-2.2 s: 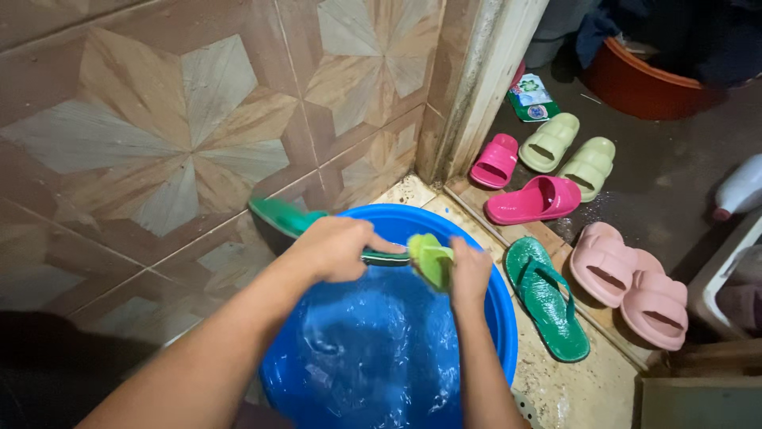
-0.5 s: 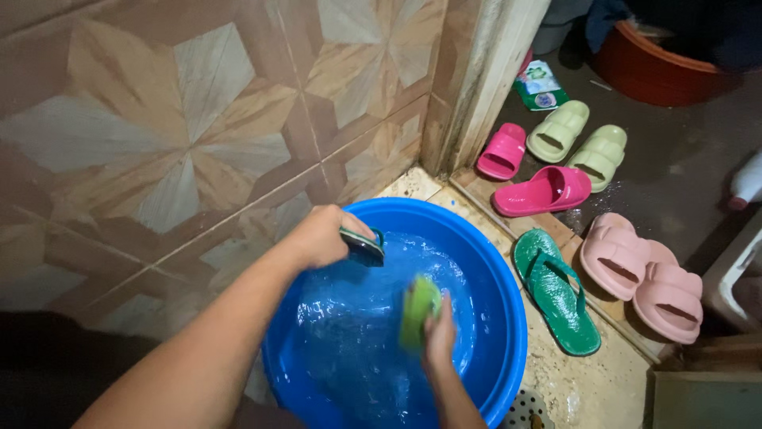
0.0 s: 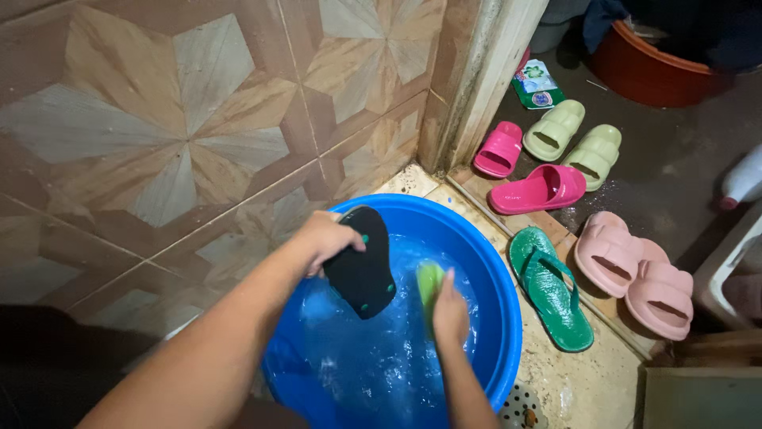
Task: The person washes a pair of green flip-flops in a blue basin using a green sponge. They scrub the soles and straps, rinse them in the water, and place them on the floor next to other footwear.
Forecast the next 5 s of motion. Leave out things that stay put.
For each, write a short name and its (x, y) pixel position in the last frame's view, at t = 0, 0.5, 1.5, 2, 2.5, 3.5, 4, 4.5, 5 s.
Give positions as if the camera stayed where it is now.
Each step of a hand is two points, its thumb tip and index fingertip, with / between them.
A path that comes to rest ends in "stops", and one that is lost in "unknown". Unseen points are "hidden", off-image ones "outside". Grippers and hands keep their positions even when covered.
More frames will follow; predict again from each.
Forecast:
green flip-flop: (360, 262) (349, 227) (362, 313) (435, 344) (397, 331) (421, 127) (383, 87) (410, 103) (428, 123)
lime green scrub brush: (430, 292) (368, 260) (469, 200) (656, 206) (637, 230) (428, 231) (442, 197) (442, 211) (435, 231)
left hand: (361, 244)/(357, 236) (353, 181)/(372, 215) (422, 252)/(406, 259) (398, 338)/(357, 306) (395, 346)/(372, 337) (392, 136)/(395, 125) (358, 107)/(370, 104) (383, 122)/(392, 118) (399, 134)/(408, 132)
right hand: (450, 275)/(434, 296) (369, 261)/(386, 250) (453, 178)/(470, 172) (664, 172)/(649, 177) (630, 203)/(637, 193) (425, 254)/(451, 194) (428, 238)/(449, 174) (438, 256)/(452, 188) (434, 259)/(449, 200)

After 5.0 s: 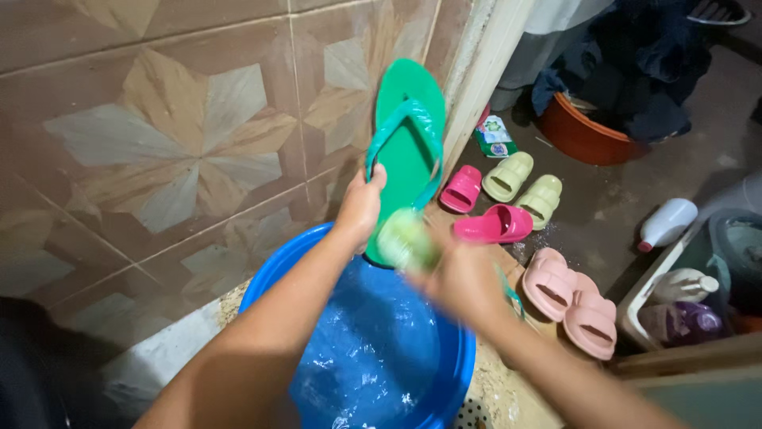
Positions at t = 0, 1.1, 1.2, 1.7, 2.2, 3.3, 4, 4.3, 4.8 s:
green flip-flop: (405, 157) (406, 197) (408, 200) (474, 222) (432, 214) (408, 191) (435, 236) (433, 235) (423, 201)
lime green scrub brush: (407, 241) (463, 238) (518, 216) (526, 196) (535, 173) (446, 235) (467, 210) (473, 205) (448, 239)
left hand: (382, 164)/(388, 163) (393, 191)/(401, 191) (396, 197)/(404, 202) (494, 270)/(423, 185) (414, 212)/(385, 208) (407, 196)/(385, 193) (431, 229)/(420, 209) (433, 232)/(423, 210) (411, 202)/(402, 188)
right hand: (406, 263)/(419, 217) (454, 267)/(471, 238) (494, 215)/(517, 196) (491, 197)/(512, 187) (519, 175)/(549, 159) (436, 224)/(455, 226) (458, 219)/(473, 224) (468, 217)/(483, 214) (443, 250)/(455, 246)

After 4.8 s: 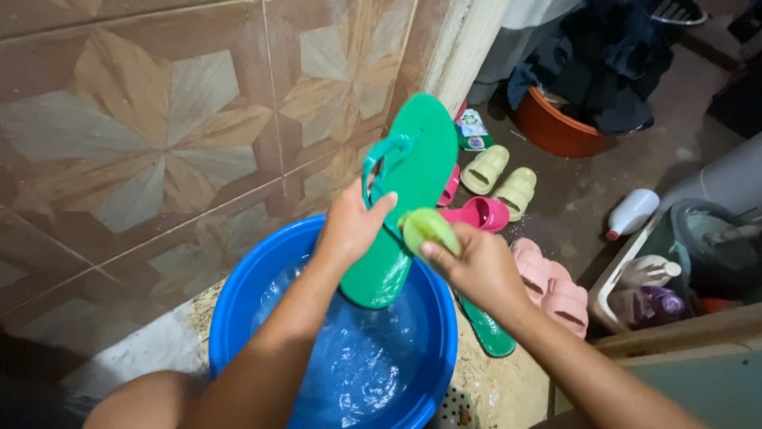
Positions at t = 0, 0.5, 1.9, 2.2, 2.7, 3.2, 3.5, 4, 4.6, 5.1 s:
green flip-flop: (404, 198) (383, 191) (431, 196) (446, 207) (461, 203) (454, 203) (479, 151) (345, 196) (369, 176) (361, 135)
lime green scrub brush: (430, 236) (424, 236) (517, 191) (508, 191) (527, 187) (522, 187) (561, 171) (465, 206) (469, 190) (409, 273)
left hand: (392, 199)/(382, 184) (375, 191)/(360, 190) (427, 194)/(410, 174) (368, 219)/(375, 197) (247, 399)/(225, 390) (305, 376)/(267, 345) (401, 178)/(437, 246) (327, 142)/(345, 173) (349, 158)/(338, 179) (353, 138)/(324, 144)
right hand: (426, 248)/(437, 243) (416, 219)/(428, 227) (506, 162)/(496, 177) (480, 182)/(476, 168) (491, 180)/(502, 177) (490, 180)/(501, 179) (485, 179)/(525, 186) (462, 230)/(466, 199) (427, 216)/(442, 197) (421, 232)/(418, 235)

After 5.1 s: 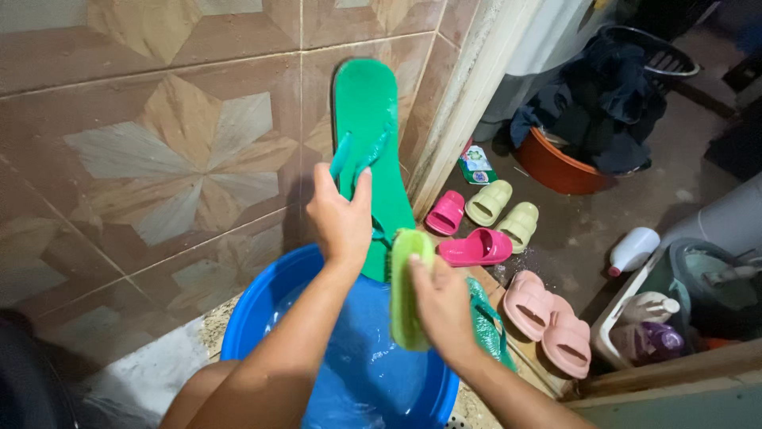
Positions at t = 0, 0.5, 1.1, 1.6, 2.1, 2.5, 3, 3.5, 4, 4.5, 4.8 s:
green flip-flop: (371, 167) (406, 235) (424, 269) (421, 269) (419, 282) (420, 268) (338, 246) (333, 260) (355, 253) (343, 246) (329, 256)
lime green scrub brush: (411, 288) (442, 244) (507, 228) (492, 218) (479, 210) (500, 203) (398, 355) (356, 241) (397, 249) (396, 368) (382, 338)
left hand: (365, 169)/(340, 173) (405, 216)/(386, 214) (427, 247)/(406, 243) (429, 249)/(410, 239) (434, 257)/(414, 243) (427, 248)/(407, 233) (343, 248)/(338, 221) (334, 242)/(333, 226) (357, 254)/(357, 225) (337, 255)/(336, 219) (326, 258)/(325, 226)
right hand: (421, 251)/(420, 255) (459, 215)/(464, 234) (529, 214)/(512, 223) (512, 188)/(502, 208) (478, 187)/(480, 192) (497, 182)/(501, 189) (387, 338)/(386, 355) (378, 249)/(379, 259) (414, 246)/(411, 271) (398, 332)/(390, 351) (401, 322)/(388, 341)

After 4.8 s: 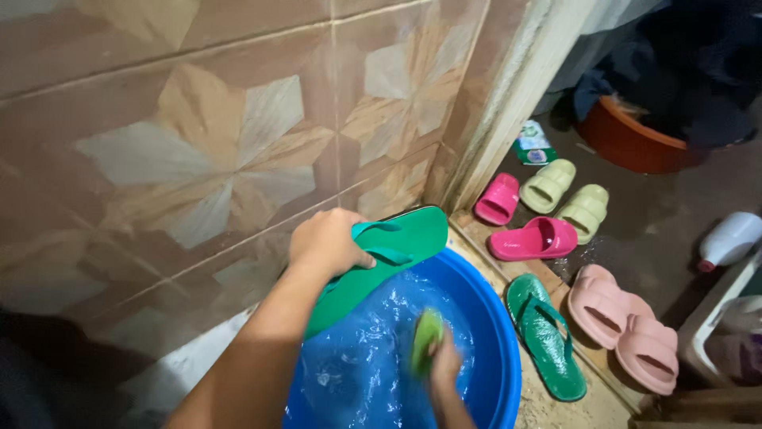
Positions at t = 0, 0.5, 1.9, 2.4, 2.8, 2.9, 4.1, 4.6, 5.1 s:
green flip-flop: (371, 262) (384, 266) (399, 221) (413, 266) (470, 268) (476, 274) (492, 293) (492, 293) (482, 284)
lime green scrub brush: (426, 341) (421, 266) (419, 384) (453, 218) (504, 226) (509, 230) (492, 272) (566, 234) (547, 269)
left hand: (368, 265)/(366, 227) (386, 269)/(387, 233) (383, 217)/(375, 209) (404, 245)/(398, 232) (477, 279)/(460, 247) (476, 289)/(462, 247) (474, 298)/(483, 257) (460, 298)/(467, 255) (494, 307)/(479, 256)
right hand: (448, 325)/(432, 344) (453, 264)/(443, 288) (427, 362)/(426, 374) (441, 220)/(461, 225) (492, 229)/(524, 237) (496, 234)/(525, 243) (493, 270)/(521, 270) (551, 228)/(577, 250) (521, 244)/(535, 240)

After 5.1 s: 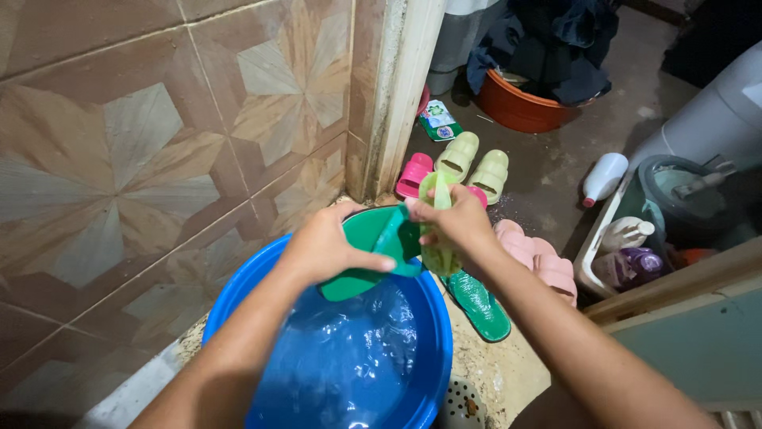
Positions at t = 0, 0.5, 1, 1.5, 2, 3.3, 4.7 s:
green flip-flop: (379, 247) (381, 248) (390, 236) (371, 230) (314, 211) (281, 231) (380, 162)
lime green scrub brush: (438, 222) (432, 232) (431, 201) (403, 207) (400, 345) (395, 340) (389, 212)
left hand: (390, 264)/(374, 222) (379, 252)/(370, 219) (382, 244)/(375, 209) (357, 236)/(350, 204) (288, 224)/(280, 192) (249, 213)/(250, 227) (365, 172)/(351, 177)
right hand: (410, 204)/(425, 199) (393, 232)/(415, 218) (414, 209)/(434, 218) (390, 216)/(423, 226) (387, 336)/(391, 333) (372, 334)/(389, 328) (389, 212)/(420, 213)

